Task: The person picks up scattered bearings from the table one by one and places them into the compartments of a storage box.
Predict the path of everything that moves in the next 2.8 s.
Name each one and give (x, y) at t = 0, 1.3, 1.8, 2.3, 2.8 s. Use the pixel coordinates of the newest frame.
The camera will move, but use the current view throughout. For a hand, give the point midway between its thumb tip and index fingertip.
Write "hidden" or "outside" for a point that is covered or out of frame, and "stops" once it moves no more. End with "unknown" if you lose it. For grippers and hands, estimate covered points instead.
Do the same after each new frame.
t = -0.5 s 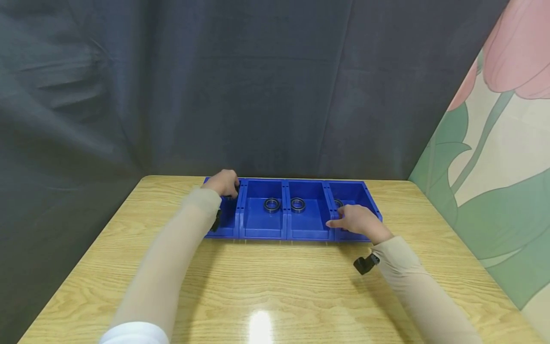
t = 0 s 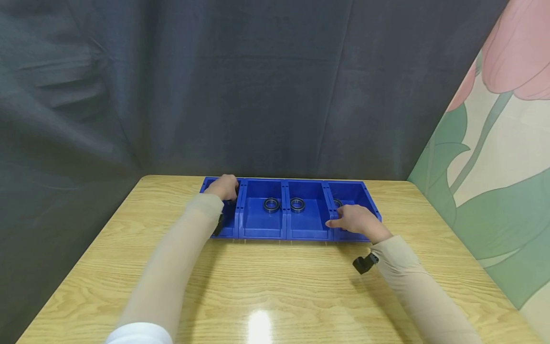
dark metal ring bearing: (236, 191) hidden hidden hidden (231, 204)
left hand: (241, 196) (241, 195) (240, 197) (240, 197) (237, 182)

